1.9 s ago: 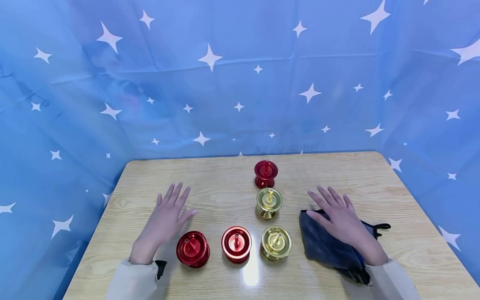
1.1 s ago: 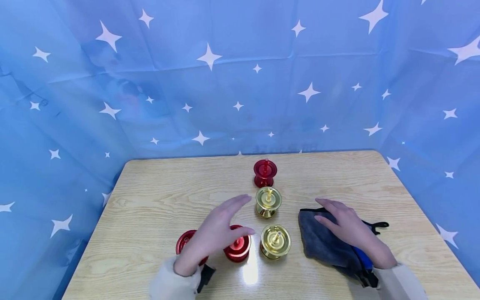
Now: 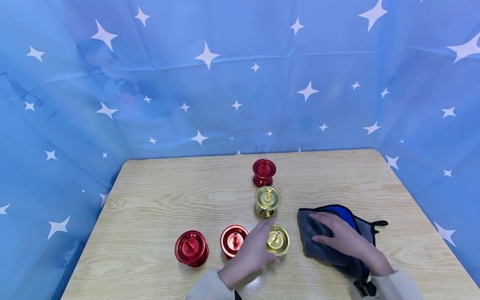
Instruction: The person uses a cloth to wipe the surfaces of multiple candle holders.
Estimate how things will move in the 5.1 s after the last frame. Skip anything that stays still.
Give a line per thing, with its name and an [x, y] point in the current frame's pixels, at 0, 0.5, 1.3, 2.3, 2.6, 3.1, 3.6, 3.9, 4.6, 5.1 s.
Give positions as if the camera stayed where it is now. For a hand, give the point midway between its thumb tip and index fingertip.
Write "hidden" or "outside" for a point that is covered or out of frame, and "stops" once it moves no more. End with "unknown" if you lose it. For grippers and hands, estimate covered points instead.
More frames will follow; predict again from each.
gold candle holder: [277, 242] [278, 241] [283, 228] [285, 218] [284, 218] stops
gray and blue cloth: [335, 239] [335, 238] [334, 229] [311, 230] [308, 231] [305, 235] [305, 236] [305, 236] [312, 228] [309, 234]
left hand: [282, 238] [283, 239] [290, 228] [296, 218] stops
right hand: [317, 227] [317, 243] [330, 221] [309, 215] [303, 217] [299, 219] [299, 218] [300, 217] [309, 211] [301, 219]

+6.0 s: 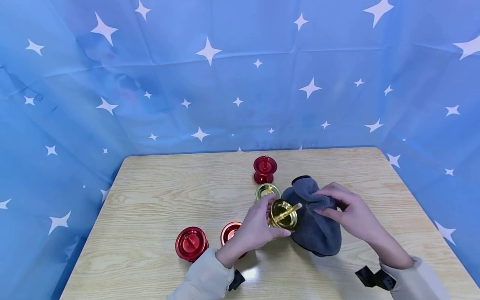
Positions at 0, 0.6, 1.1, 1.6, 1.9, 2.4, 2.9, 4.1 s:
gold candle holder: [282, 215] [280, 210] [288, 224] [279, 210] [283, 219] [283, 212] [284, 226] [275, 215]
gray and blue cloth: [314, 219] [299, 228] [312, 233] [294, 235] [303, 231] [297, 229] [304, 236] [292, 237]
left hand: [291, 212] [292, 207] [299, 220] [290, 209] [293, 214] [290, 206] [296, 221] [286, 211]
right hand: [320, 206] [305, 218] [306, 215] [302, 217] [303, 210] [304, 206] [304, 218] [298, 219]

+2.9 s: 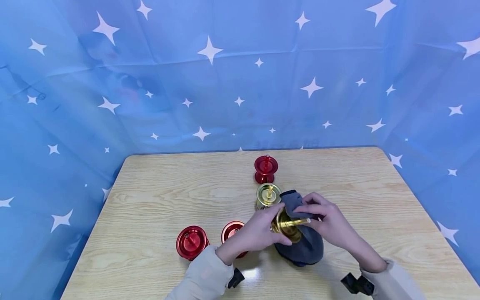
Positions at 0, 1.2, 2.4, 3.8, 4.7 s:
gold candle holder: [284, 226] [276, 214] [279, 219] [277, 204] [282, 208]
gray and blue cloth: [305, 236] [292, 237] [296, 236] [298, 231] [300, 230]
left hand: [296, 221] [287, 210] [289, 215] [280, 193] [289, 213]

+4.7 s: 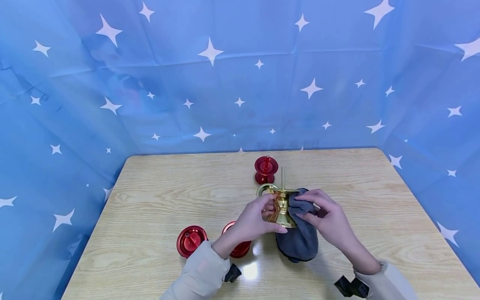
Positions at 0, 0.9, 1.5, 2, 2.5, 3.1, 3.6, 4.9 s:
gold candle holder: [282, 208] [283, 208] [280, 209] [279, 211] [283, 210] [279, 210] [278, 213] [284, 225]
right hand: [303, 208] [303, 212] [302, 213] [301, 214] [305, 214] [302, 217] [300, 219] [312, 228]

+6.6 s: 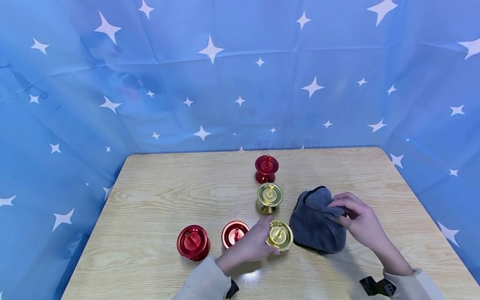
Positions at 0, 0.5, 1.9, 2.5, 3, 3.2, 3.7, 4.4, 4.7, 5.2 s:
gold candle holder: [269, 198] [269, 198] [269, 198] [264, 183] [279, 179] [279, 180] [274, 187] stops
gray and blue cloth: [317, 222] [317, 222] [316, 223] [317, 218] [309, 188] [303, 192] [296, 199] [298, 201] stops
left hand: [281, 231] [281, 195] [272, 194] [271, 182] [286, 180] [286, 182] [282, 187] stops
right hand: [337, 212] [336, 212] [334, 215] [335, 207] [328, 178] [313, 176] [295, 186] [290, 186] stops

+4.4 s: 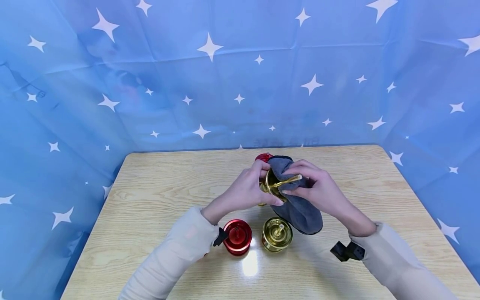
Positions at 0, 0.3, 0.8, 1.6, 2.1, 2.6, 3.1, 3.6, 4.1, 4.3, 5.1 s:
gold candle holder: [272, 187] [271, 186] [272, 186] [271, 180] [270, 185] [270, 188] [272, 186] [269, 172] [272, 174] [269, 172] [269, 177]
left hand: [283, 185] [282, 185] [283, 187] [281, 177] [281, 180] [282, 182] [281, 180] [280, 169] [284, 172] [281, 168] [281, 174]
right hand: [289, 184] [287, 185] [287, 185] [303, 174] [290, 185] [288, 187] [298, 180] [299, 178] [295, 179] [292, 181] [298, 177]

